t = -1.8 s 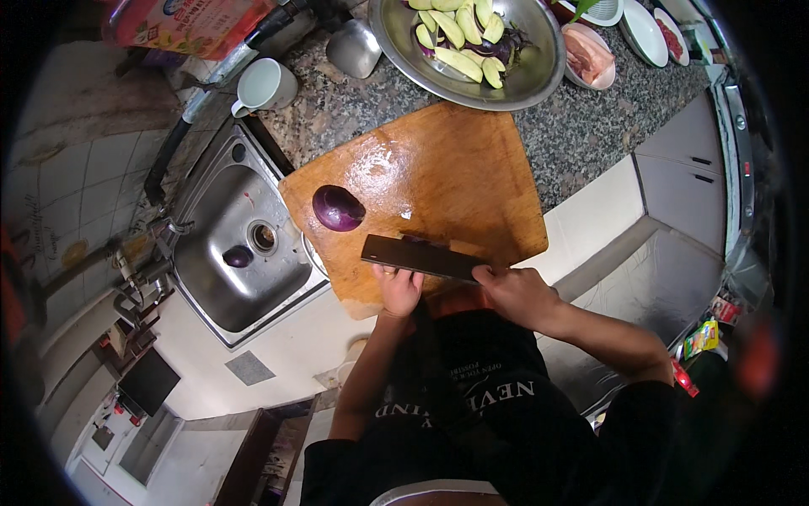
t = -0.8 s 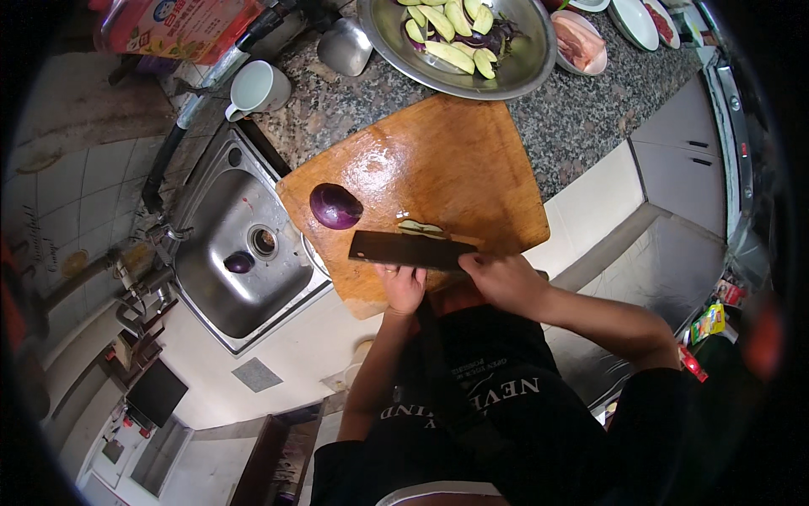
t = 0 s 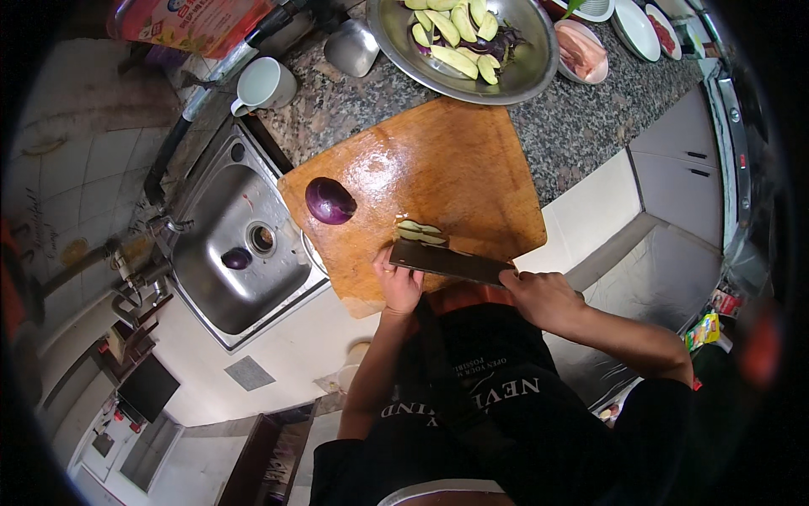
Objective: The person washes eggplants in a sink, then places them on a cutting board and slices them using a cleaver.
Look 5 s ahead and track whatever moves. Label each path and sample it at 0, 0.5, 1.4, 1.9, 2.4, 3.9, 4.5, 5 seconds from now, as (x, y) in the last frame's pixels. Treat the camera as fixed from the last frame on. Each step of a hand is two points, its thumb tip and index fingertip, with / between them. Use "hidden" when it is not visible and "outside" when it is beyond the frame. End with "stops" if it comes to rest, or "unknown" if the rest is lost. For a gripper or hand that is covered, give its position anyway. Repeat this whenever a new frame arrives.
cleaver with wooden handle: (458, 264) (429, 247) (456, 260) (463, 263) (462, 268) (407, 249) (414, 233) (433, 210)
bunch of pale eggplant slices: (420, 231) (420, 231) (420, 231) (420, 231) (420, 231) (420, 231) (420, 231) (426, 216)
left hand: (422, 259)/(415, 246) (423, 256)/(415, 248) (422, 259)/(416, 248) (425, 259)/(416, 248) (423, 260)/(417, 249) (422, 258)/(416, 251) (426, 262)/(412, 246) (382, 222)/(432, 201)
right hand: (519, 293)/(513, 282) (484, 270)/(482, 266) (507, 287)/(504, 275) (526, 292)/(523, 283) (529, 296)/(526, 287) (466, 269)/(464, 259) (483, 253)/(483, 246) (483, 258)/(487, 259)

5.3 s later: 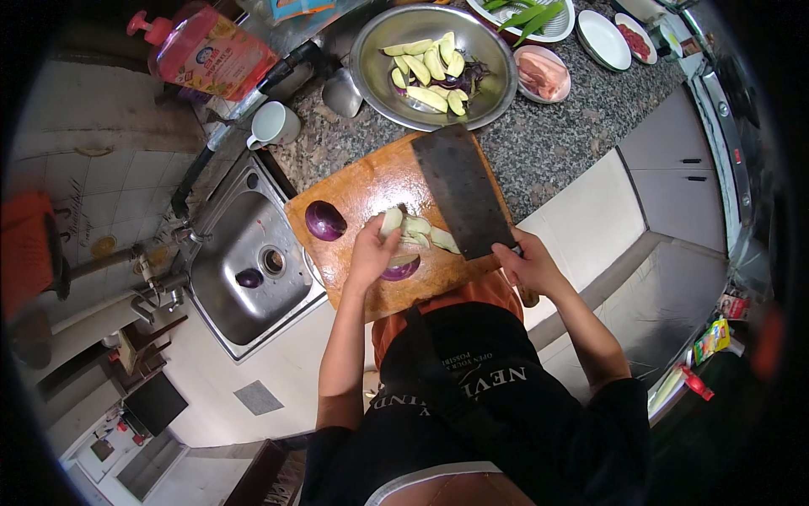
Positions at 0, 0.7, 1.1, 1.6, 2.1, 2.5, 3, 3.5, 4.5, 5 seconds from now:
cleaver with wooden handle: (468, 200) (497, 192) (502, 194) (446, 237) (449, 243) (453, 205) (521, 183) (418, 262) (438, 274) (408, 265)
bunch of pale eggplant slices: (407, 229) (425, 226) (441, 240) (367, 187) (415, 94) (415, 94) (415, 94) (415, 94) hidden hidden
left hand: (402, 234)/(404, 219) (417, 238)/(419, 224) (435, 249)/(439, 230) (375, 207)/(377, 199) (409, 129)/(416, 117) (431, 248)/(453, 227) (403, 119)/(397, 106) (404, 285)/(397, 278) (408, 287)/(404, 275) (413, 277)/(408, 274)
right hand: (493, 249)/(494, 252) (515, 246)/(508, 239) (517, 245)/(512, 239) (508, 266)/(509, 252) (512, 270)/(515, 255) (495, 267)/(497, 263) (529, 239)/(523, 232) (476, 282)/(473, 272) (499, 280)/(477, 260) (469, 270)/(448, 252)

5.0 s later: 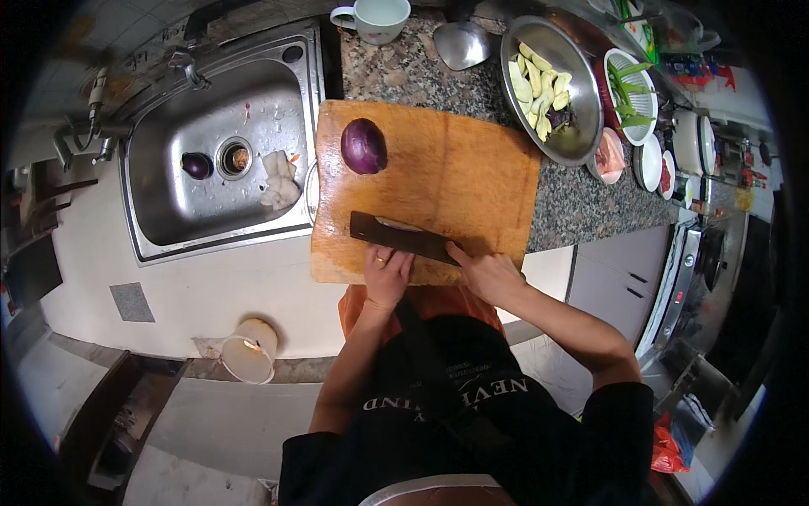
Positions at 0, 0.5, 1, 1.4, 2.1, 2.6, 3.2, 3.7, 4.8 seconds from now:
cleaver with wooden handle: (411, 240) (449, 262) (448, 255) (445, 253) (437, 255) (411, 214) (400, 236) (427, 252) (421, 243)
left hand: (409, 255)/(409, 250) (408, 254)/(409, 244) (409, 252)/(408, 245) (410, 249)/(406, 247) (404, 249)/(402, 241) (405, 246)/(403, 241) (401, 252)/(401, 244) (402, 248)/(397, 249) (398, 241)/(396, 239)
right hand: (475, 275)/(460, 248) (508, 298)/(496, 276) (496, 282)/(482, 258) (501, 281)/(492, 264) (491, 283)/(482, 264) (458, 250)/(449, 233) (458, 270)/(447, 251) (479, 285)/(470, 265) (468, 273)/(459, 256)

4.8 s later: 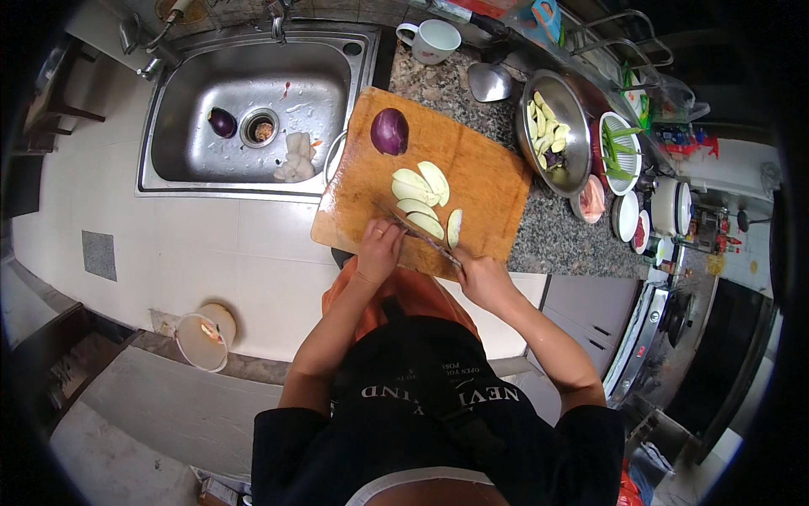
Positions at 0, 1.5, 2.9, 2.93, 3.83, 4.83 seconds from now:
cleaver with wooden handle: (423, 237) (413, 224) (419, 214) (418, 216) (408, 216) (432, 216)
left hand: (402, 232)/(401, 229) (398, 229)/(399, 224) (395, 231)/(394, 222) (394, 230)/(394, 222) (387, 227)/(392, 221) (389, 203)/(392, 192)
right hand: (461, 270)/(455, 256) (450, 258)/(444, 246) (448, 253)/(447, 243) (446, 255)/(445, 243) (437, 257)/(435, 244) (470, 261)/(470, 245)

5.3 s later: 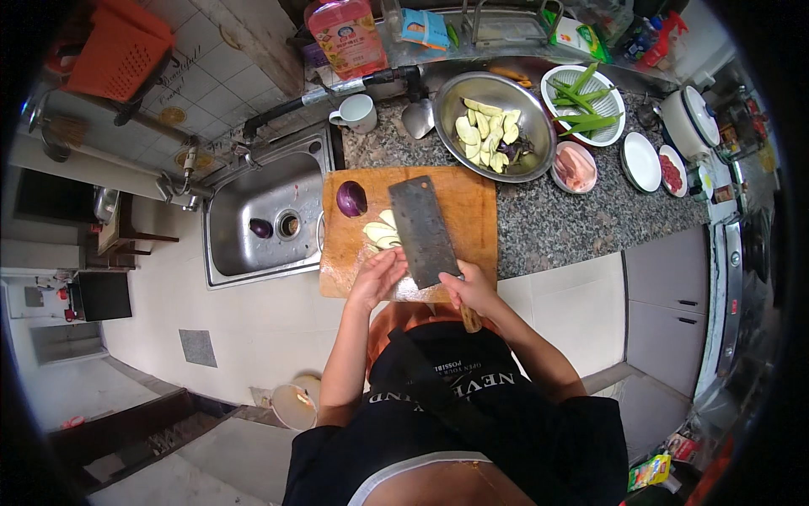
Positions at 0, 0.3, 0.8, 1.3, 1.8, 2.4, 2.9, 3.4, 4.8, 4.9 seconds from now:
cleaver with wooden handle: (426, 238) (467, 256) (416, 258) (504, 177) (533, 198) (469, 234) (400, 245) (403, 260) (393, 261) (403, 261)
purple eggplant half: (351, 199) (351, 199) (351, 199) (351, 199) (351, 199) (350, 200) (376, 240) (381, 239) hidden hidden
bunch of pale eggplant slices: (383, 231) (383, 231) (391, 236) (473, 121) (488, 127) stops
left hand: (381, 252)/(394, 248) (399, 250)/(365, 233) (414, 240)/(391, 221) (485, 135)/(481, 112) (465, 139)/(466, 130) (367, 209)/(351, 187) (381, 254)/(373, 238) (383, 261)/(382, 249) stops
right hand: (441, 276)/(442, 279) (474, 287)/(476, 291) (430, 285)/(433, 289) (509, 222)/(508, 225) (532, 237)/(536, 245) (477, 275)/(476, 278) (430, 286)/(432, 273) (445, 289)/(442, 275) (438, 287)/(433, 273) (445, 290)/(441, 276)

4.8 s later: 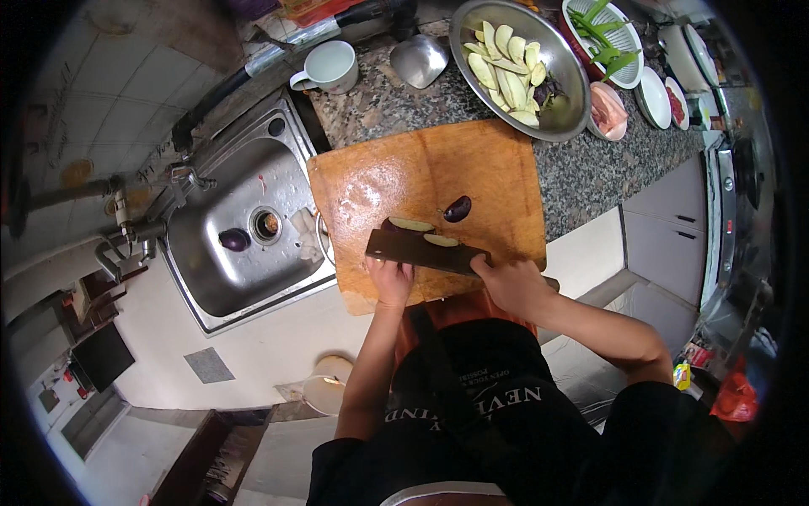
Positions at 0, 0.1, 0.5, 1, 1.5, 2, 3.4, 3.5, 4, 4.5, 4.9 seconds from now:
cleaver with wooden handle: (432, 254) (443, 252) (391, 223) (440, 252) (430, 250) (396, 228) (445, 258) (444, 259) (401, 235) (442, 256) (431, 249)
right hand: (495, 277)/(486, 261) (503, 278)/(495, 262) (455, 247)/(449, 238) (497, 274)/(492, 262) (497, 272)/(487, 258) (459, 253)/(452, 243) (510, 292)/(504, 277) (502, 289)/(497, 275) (461, 259)/(454, 248) (500, 286)/(490, 274) (477, 269)/(467, 255)

